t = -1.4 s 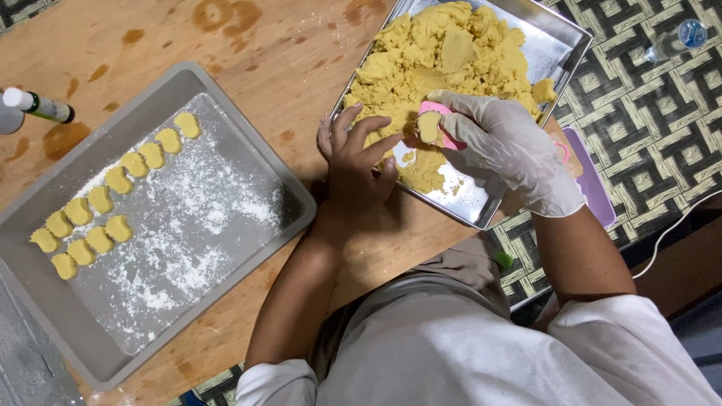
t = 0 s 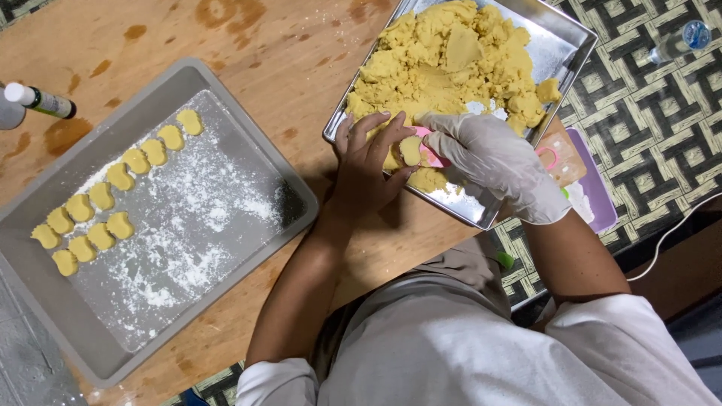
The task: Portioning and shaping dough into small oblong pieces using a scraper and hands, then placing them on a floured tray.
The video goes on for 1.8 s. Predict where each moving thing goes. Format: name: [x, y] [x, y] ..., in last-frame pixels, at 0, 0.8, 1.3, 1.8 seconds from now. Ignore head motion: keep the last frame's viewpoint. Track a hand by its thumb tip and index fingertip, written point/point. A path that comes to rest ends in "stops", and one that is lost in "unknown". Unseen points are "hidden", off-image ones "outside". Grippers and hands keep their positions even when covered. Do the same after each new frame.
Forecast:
pink plastic scraper: [428, 148] [442, 111] [444, 118] [417, 130]
small cookie cutter filled with yellow dough: [411, 150] [400, 140] [406, 142] [344, 186]
left hand: [421, 168]/[411, 127] [415, 159]/[374, 102] [419, 161]/[380, 101] [363, 201]/[303, 147]
right hand: [432, 137]/[421, 130] [458, 113]/[464, 84] [483, 76]/[483, 97] [430, 119]/[456, 127]

